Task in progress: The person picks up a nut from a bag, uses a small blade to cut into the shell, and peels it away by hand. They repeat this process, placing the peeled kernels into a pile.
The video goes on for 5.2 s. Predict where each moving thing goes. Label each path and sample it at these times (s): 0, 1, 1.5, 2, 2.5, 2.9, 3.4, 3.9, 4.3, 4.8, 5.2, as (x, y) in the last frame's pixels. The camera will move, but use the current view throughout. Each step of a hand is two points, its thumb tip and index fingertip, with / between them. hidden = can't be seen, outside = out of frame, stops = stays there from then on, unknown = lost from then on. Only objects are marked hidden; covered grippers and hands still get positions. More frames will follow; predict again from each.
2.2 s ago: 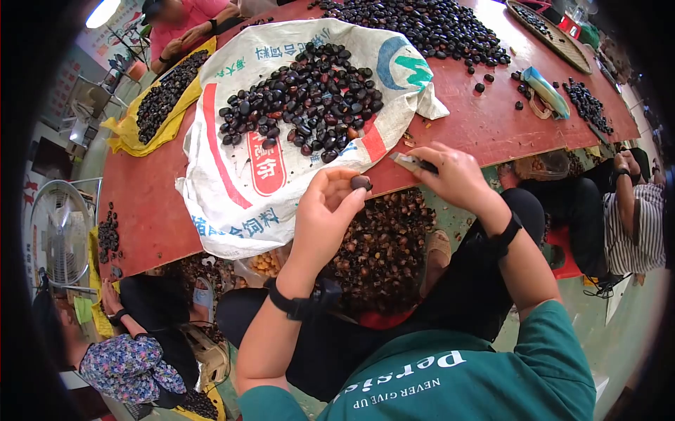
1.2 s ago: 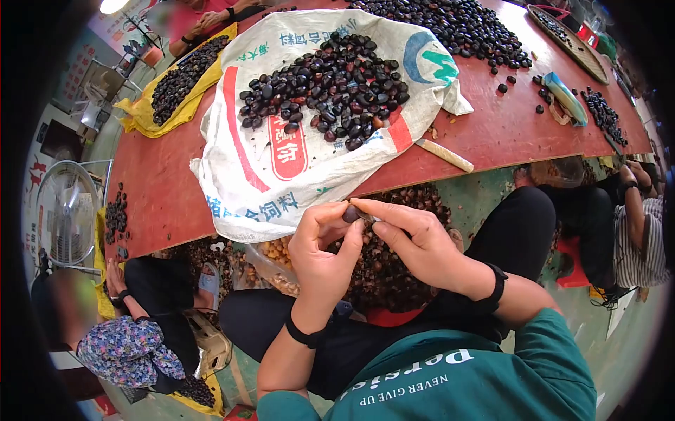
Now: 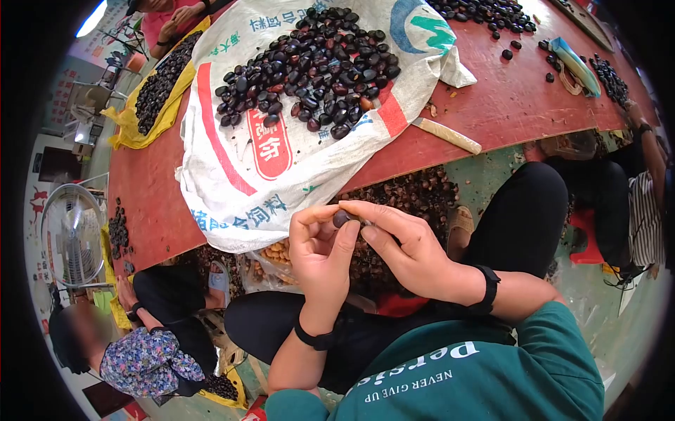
dark brown nut: (341, 219) (347, 219) (349, 219) (340, 220) (340, 214) (349, 212) (350, 217) (353, 226) (350, 224) (350, 220) (355, 224)
small black-handled blade: (363, 223) (370, 224) (371, 220) (405, 223) (373, 212) (371, 221) (373, 225) (377, 228) (379, 213) (376, 228) (378, 225)
left hand: (355, 226)/(333, 212) (358, 234)/(331, 218) (358, 231)/(335, 221) (341, 230)/(330, 209) (331, 222)/(326, 201) (351, 221)/(337, 200) (356, 227)/(340, 209) (360, 232)/(344, 218) (352, 233)/(343, 211) (356, 230)/(339, 208) (366, 236)/(351, 219)
right hand: (367, 230)/(348, 204) (375, 236)/(352, 203) (378, 229)/(355, 207) (378, 236)/(394, 238) (384, 230)/(366, 200) (377, 234)/(360, 195) (377, 235)/(357, 204) (380, 237)/(360, 213) (388, 221)/(371, 201) (380, 240)/(363, 200) (384, 232)/(366, 204)

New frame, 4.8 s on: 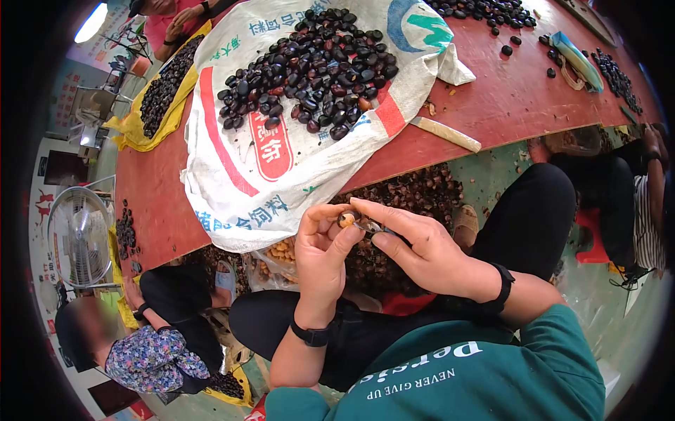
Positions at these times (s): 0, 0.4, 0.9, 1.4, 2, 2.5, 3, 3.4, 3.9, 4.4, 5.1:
dark brown nut: (347, 220) (352, 224) (345, 220) (352, 225) (356, 226) (345, 217) (348, 221) (353, 227) (348, 219) (349, 223) (352, 239)
left hand: (353, 230)/(337, 209) (364, 236)/(348, 219) (344, 227)/(336, 205) (358, 232)/(343, 214) (357, 235)/(345, 218) (336, 225)/(334, 205) (353, 231)/(339, 215) (360, 239)/(343, 223) (345, 229)/(340, 210) (352, 230)/(340, 216) (355, 246)/(336, 225)
right hand: (377, 240)/(359, 200) (380, 231)/(362, 204) (380, 229)/(361, 195) (377, 239)/(356, 210) (378, 234)/(357, 209) (375, 238)/(357, 201) (375, 239)/(358, 209) (376, 238)/(360, 213) (379, 231)/(361, 196) (377, 239)/(358, 209) (383, 224)/(362, 198)

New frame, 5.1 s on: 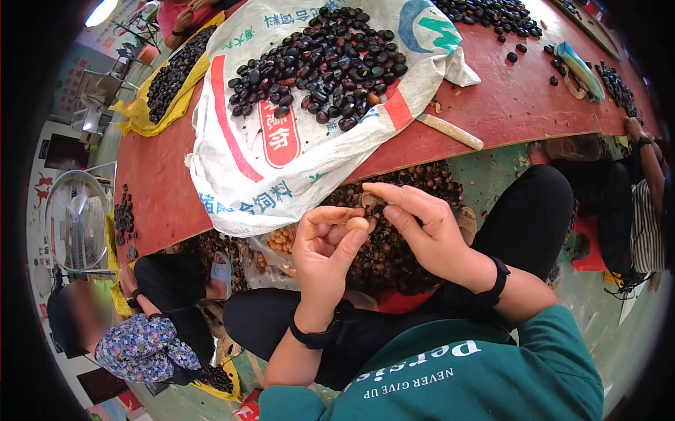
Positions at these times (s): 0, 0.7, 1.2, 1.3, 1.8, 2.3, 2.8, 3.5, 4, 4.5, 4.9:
dark reddish-brown nut: hidden hidden hidden hidden (382, 145) (390, 152) (389, 153) (386, 150) (361, 196) (347, 219) (344, 220)
small black-handled blade: (384, 205) (375, 226) (457, 123) (456, 125) (453, 148) (439, 164) (421, 177) (445, 137) (449, 126) (437, 144) (368, 232)
knife with pale wooden handle: (450, 131) (450, 131) (450, 131) (436, 121) (440, 146) (429, 160) (408, 157) (433, 139) (432, 145) (449, 132) (449, 132)
left hand: (360, 231)/(342, 210) (279, 234)/(299, 224) (318, 124)/(305, 117) (324, 121)/(311, 115) (384, 152)/(381, 137) (392, 159)/(391, 143) (387, 158)/(387, 144) (386, 159)/(380, 138) (360, 209)/(353, 179) (347, 233)/(338, 202) (350, 237)/(334, 206)
right hand: (389, 211)/(371, 183) (367, 234)/(383, 229) (455, 131)/(466, 120) (455, 135)/(468, 126) (444, 158)/(438, 131) (433, 172)/(425, 147) (428, 186)/(413, 154) (438, 143)/(438, 125) (441, 134)/(445, 118) (428, 153)/(426, 128) (377, 245)/(351, 204)

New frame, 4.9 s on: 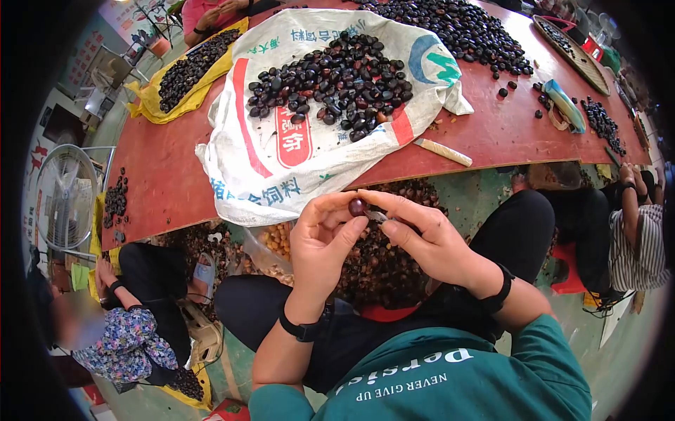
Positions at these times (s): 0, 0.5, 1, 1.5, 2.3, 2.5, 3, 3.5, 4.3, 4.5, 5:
dark reddish-brown nut: (358, 207) (361, 205) (361, 206) (383, 226) (352, 200) (353, 199) (357, 204) (360, 206) (363, 212) (353, 206) (360, 208)
small black-handled blade: (379, 217) (379, 211) (381, 210) (379, 208) (376, 206) (374, 208) (377, 210) (377, 211) (387, 198) (382, 204) (378, 213)
left hand: (361, 222)/(350, 194) (366, 216)/(355, 195) (368, 213)/(353, 199) (384, 236)/(377, 217) (347, 204)/(344, 191) (346, 203)/(346, 190) (350, 206)/(352, 197) (353, 209)/(352, 201) (363, 219)/(359, 204) (352, 208)/(346, 190) (361, 214)/(354, 199)
right hand: (385, 228)/(366, 192) (381, 218)/(368, 194) (381, 216)/(367, 196) (408, 180)/(390, 163) (382, 217)/(371, 187) (379, 219)/(370, 185) (380, 219)/(369, 190) (381, 220)/(369, 191) (392, 206)/(379, 190) (387, 212)/(377, 179) (384, 219)/(369, 193)

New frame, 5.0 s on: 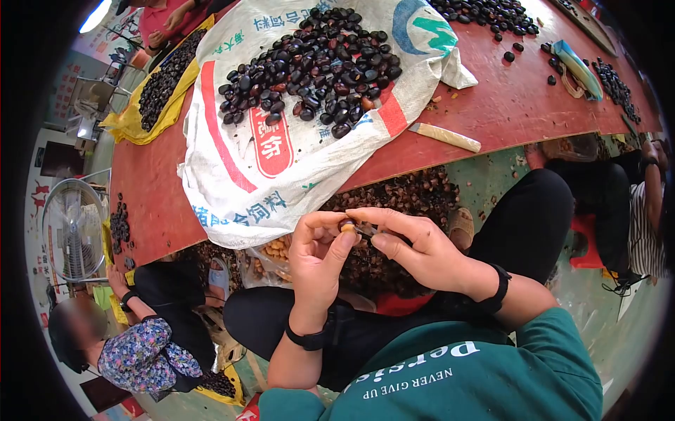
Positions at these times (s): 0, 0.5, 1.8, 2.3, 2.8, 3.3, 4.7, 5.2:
dark reddish-brown nut: (347, 226) (354, 233) (348, 223) (350, 225) (351, 234) (338, 225) (373, 243) (353, 238)
small black-handled blade: (367, 233) (369, 235) (370, 229) (366, 230) (365, 239) (402, 226) hidden (372, 243)
left hand: (349, 233)/(339, 215) (356, 242)/(343, 229) (344, 232)/(335, 213) (356, 232)/(337, 223) (355, 240)/(338, 236) (325, 228)/(331, 207) (374, 252)/(364, 238) (355, 248)/(341, 232)
right hand: (375, 240)/(355, 209) (376, 243)/(355, 227) (374, 240)/(358, 206) (372, 239)/(355, 216) (369, 248)/(350, 222) (379, 239)/(378, 231) (396, 202)/(379, 182) (374, 253)/(353, 225)

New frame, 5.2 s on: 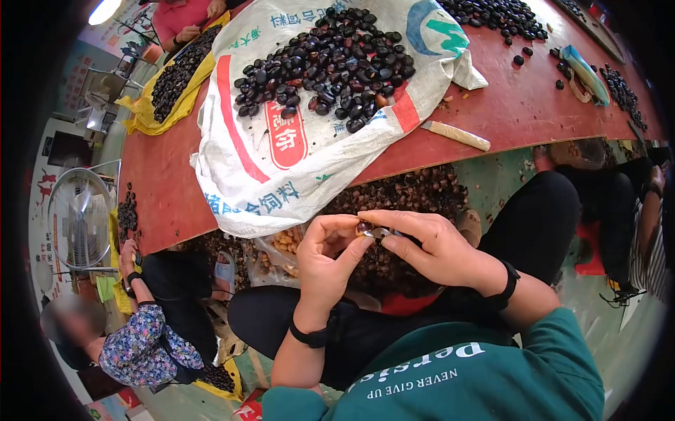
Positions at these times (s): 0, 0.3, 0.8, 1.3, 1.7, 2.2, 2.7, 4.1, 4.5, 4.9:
dark reddish-brown nut: (365, 228) (375, 234) (363, 233) (341, 219) hidden hidden hidden hidden hidden hidden
glossy black nut: hidden hidden hidden hidden hidden hidden hidden (403, 154) (377, 147) (375, 193)
small black-handled blade: (384, 233) (381, 227) (378, 235) (387, 222) (376, 253) (469, 145) (460, 131) (434, 182) (448, 157) (446, 143)
knife with pale wooden handle: (457, 135) (457, 135) (457, 135) (457, 135) (457, 135) (457, 135) (451, 140) (425, 166) (438, 159) (462, 124)
left hand: (367, 239)/(354, 221) (377, 244)/(365, 229) (367, 241)/(355, 228) (327, 220)/(340, 210) (277, 238)/(293, 230) (332, 151)/(324, 141) (326, 113)/(311, 109) (400, 160)/(399, 147) (381, 157)/(372, 141) (375, 207)/(363, 179)
right hand: (385, 242)/(366, 215) (389, 237)/(369, 213) (386, 243)/(365, 219) (392, 232)/(374, 210) (365, 263)/(373, 255) (457, 149)/(460, 138) (457, 146)/(473, 137) (442, 192)/(429, 163) (445, 168)/(439, 145) (452, 158)/(443, 130)

